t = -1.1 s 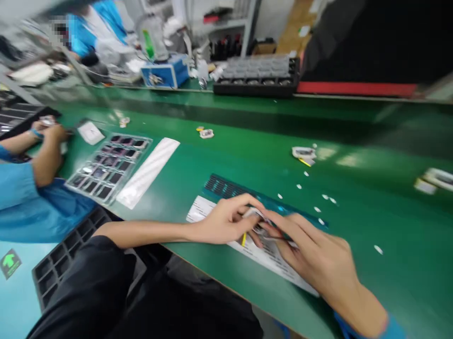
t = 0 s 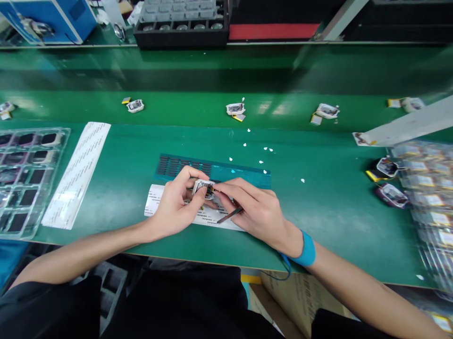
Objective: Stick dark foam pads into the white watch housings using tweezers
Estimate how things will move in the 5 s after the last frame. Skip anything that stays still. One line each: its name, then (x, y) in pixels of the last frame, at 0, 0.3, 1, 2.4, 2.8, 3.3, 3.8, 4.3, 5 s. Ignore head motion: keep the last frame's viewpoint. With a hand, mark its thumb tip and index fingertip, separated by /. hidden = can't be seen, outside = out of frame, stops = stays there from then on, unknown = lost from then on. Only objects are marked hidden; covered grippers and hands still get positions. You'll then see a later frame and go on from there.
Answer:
white watch housing with battery: (204, 189) (203, 191) (207, 198) (205, 201) (204, 195) (207, 197) (208, 199) (206, 197) (208, 202)
metal tweezers: (232, 214) (235, 222) (243, 213) (245, 228) (270, 166) (244, 201) (239, 218) (230, 224) (251, 194)
left hand: (213, 189)/(205, 182) (211, 192)/(207, 185) (217, 197)/(215, 194) (225, 199)/(219, 197) (223, 194)/(214, 192) (222, 196)/(215, 192) (222, 197)/(212, 189) (215, 202)/(211, 191) (218, 203)/(210, 196)
right hand: (226, 194)/(212, 189) (225, 198)/(211, 192) (222, 192)/(217, 191) (225, 201)/(216, 196) (260, 153)/(252, 145) (242, 178)/(221, 169) (230, 195)/(213, 188) (226, 201)/(210, 190) (210, 197)/(214, 199)

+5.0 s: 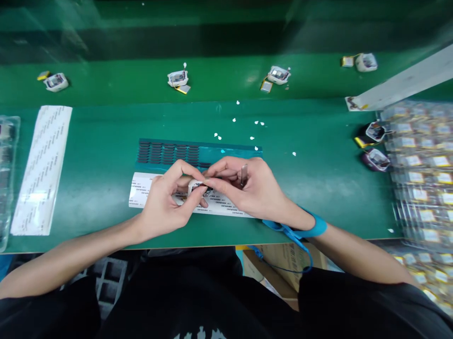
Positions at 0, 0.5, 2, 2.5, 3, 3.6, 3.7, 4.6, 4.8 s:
white watch housing with battery: (197, 188) (212, 199) (203, 183) (205, 184) (206, 186) (205, 186) (205, 187) (199, 169) (200, 169)
metal tweezers: (243, 175) (330, 187) (257, 173) (259, 174) (261, 174) (263, 180) (263, 180) (243, 161) (239, 174)
left hand: (209, 188)/(199, 182) (213, 197)/(220, 197) (214, 195)/(219, 171) (213, 197)/(219, 172) (213, 197)/(220, 173) (207, 189)/(217, 176) (208, 189)/(217, 178) (197, 169)/(203, 168) (199, 168)/(205, 169)
right hand: (199, 184)/(204, 185) (336, 160)/(262, 184) (250, 137)/(221, 181) (249, 138)/(220, 183) (257, 135)/(221, 184) (252, 150)/(217, 187) (253, 153)/(219, 187) (217, 165)/(213, 165) (214, 170)/(208, 168)

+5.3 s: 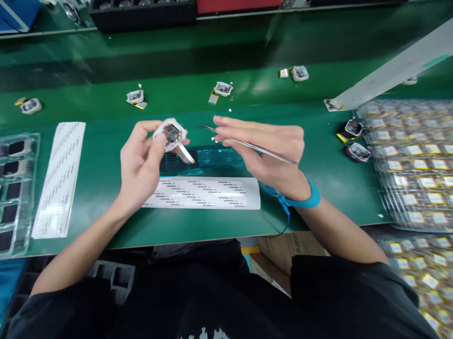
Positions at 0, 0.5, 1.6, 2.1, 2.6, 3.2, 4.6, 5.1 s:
white watch housing with battery: (171, 134) (184, 146) (179, 154) (136, 113) (84, 101) stops
white watch housing with battery: (135, 96) (135, 96) (135, 96) (135, 96) (123, 106) (199, 171) (196, 175) (193, 174)
metal tweezers: (251, 146) (237, 196) (239, 192) (239, 183) (233, 180) (236, 199) (230, 194) (215, 199)
left hand: (170, 138)/(177, 135) (187, 152)/(183, 156) (194, 160)/(189, 153) (145, 123)/(134, 105) (140, 101)/(115, 98) (203, 175)/(212, 164) (206, 181)/(202, 171) (207, 181)/(195, 176)
right hand: (225, 145)/(208, 137) (222, 183)/(199, 186) (215, 184)/(192, 178) (222, 175)/(204, 163) (218, 176)/(199, 164) (214, 173)/(209, 172) (221, 167)/(201, 165) (216, 176)/(200, 173)

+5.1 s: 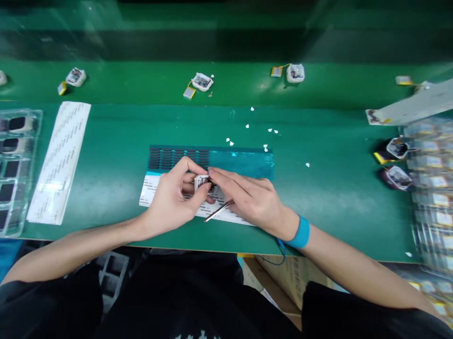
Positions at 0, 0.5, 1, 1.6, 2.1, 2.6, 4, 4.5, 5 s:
white watch housing with battery: (202, 184) (203, 190) (219, 197) (223, 197) (219, 189) (219, 182) (214, 178) (221, 184) (200, 156)
metal tweezers: (222, 208) (239, 182) (352, 182) (304, 208) (352, 181) (266, 160) (257, 167) (286, 161) (266, 203)
left hand: (216, 187)/(203, 179) (211, 186)/(203, 187) (221, 197)/(218, 197) (221, 195)/(219, 194) (220, 187)/(219, 177) (221, 198)/(229, 171) (206, 178)/(215, 179) (209, 185)/(216, 186) (199, 158)/(201, 166)
right hand: (227, 183)/(208, 176) (208, 183)/(206, 186) (347, 159)/(283, 189) (281, 200)/(264, 206) (334, 171)/(297, 183) (242, 159)/(232, 174) (236, 169)/(227, 175) (254, 157)/(240, 149) (236, 183)/(221, 178)

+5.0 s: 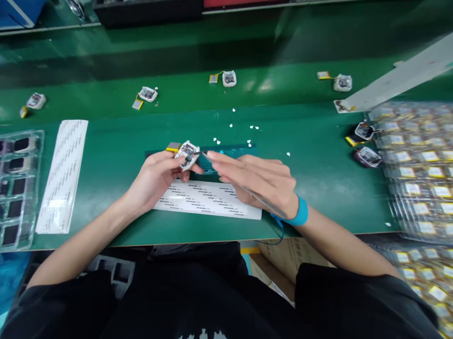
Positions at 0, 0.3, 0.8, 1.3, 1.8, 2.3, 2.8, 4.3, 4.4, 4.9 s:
white watch housing with battery: (188, 154) (183, 157) (185, 161) (185, 159) (103, 100) (101, 102) (93, 107) stops
white watch housing with battery: (148, 94) (148, 94) (148, 94) (148, 94) (148, 94) (179, 136) (205, 172) (201, 184) (202, 184) (199, 179)
metal tweezers: (245, 186) (230, 206) (225, 204) (225, 196) (231, 190) (231, 182) (232, 174) (225, 191) (224, 191) (222, 189)
left hand: (188, 157)/(191, 164) (191, 157)/(180, 162) (200, 166)/(173, 170) (196, 161)/(183, 157) (116, 97)/(101, 88) unknown
right hand: (221, 175)/(205, 169) (209, 193)/(198, 192) (207, 194)/(196, 190) (211, 187)/(193, 179) (214, 180)/(198, 173) (209, 181)/(194, 170) (216, 171)/(211, 164) (223, 173)/(208, 171) (226, 171)/(208, 169) (230, 171)/(210, 171)

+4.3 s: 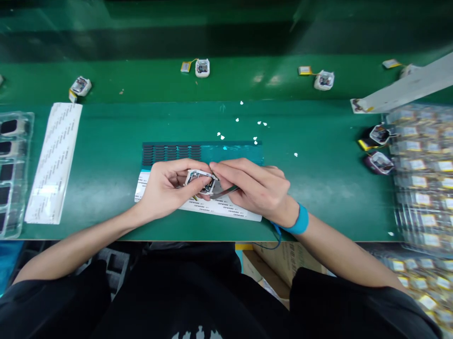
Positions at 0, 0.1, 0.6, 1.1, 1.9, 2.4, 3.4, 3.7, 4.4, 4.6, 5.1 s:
white watch housing with battery: (201, 182) (202, 182) (199, 176) (198, 180) (208, 192) (213, 194) (212, 191) (214, 186) (216, 188) (216, 188) (211, 188)
metal tweezers: (226, 191) (225, 192) (223, 188) (209, 197) (264, 197) (304, 196) (316, 188) (281, 179) (274, 178) (275, 178) (269, 187)
left hand: (213, 181)/(214, 174) (214, 181)/(213, 174) (210, 178)/(203, 170) (203, 176)/(198, 177) (218, 194)/(220, 192) (221, 196)/(226, 193) (221, 189)/(225, 187) (222, 203)/(230, 178) (218, 203)/(233, 178) (219, 203)/(235, 179) (215, 193)/(230, 179)
right hand: (226, 172)/(209, 169) (229, 170)/(209, 166) (233, 170)/(212, 169) (219, 183)/(198, 170) (240, 165)/(232, 179) (297, 183)/(274, 212) (306, 182)/(286, 182) (256, 172)/(233, 183) (250, 170)/(229, 186) (251, 170)/(231, 186) (241, 184)/(223, 186)

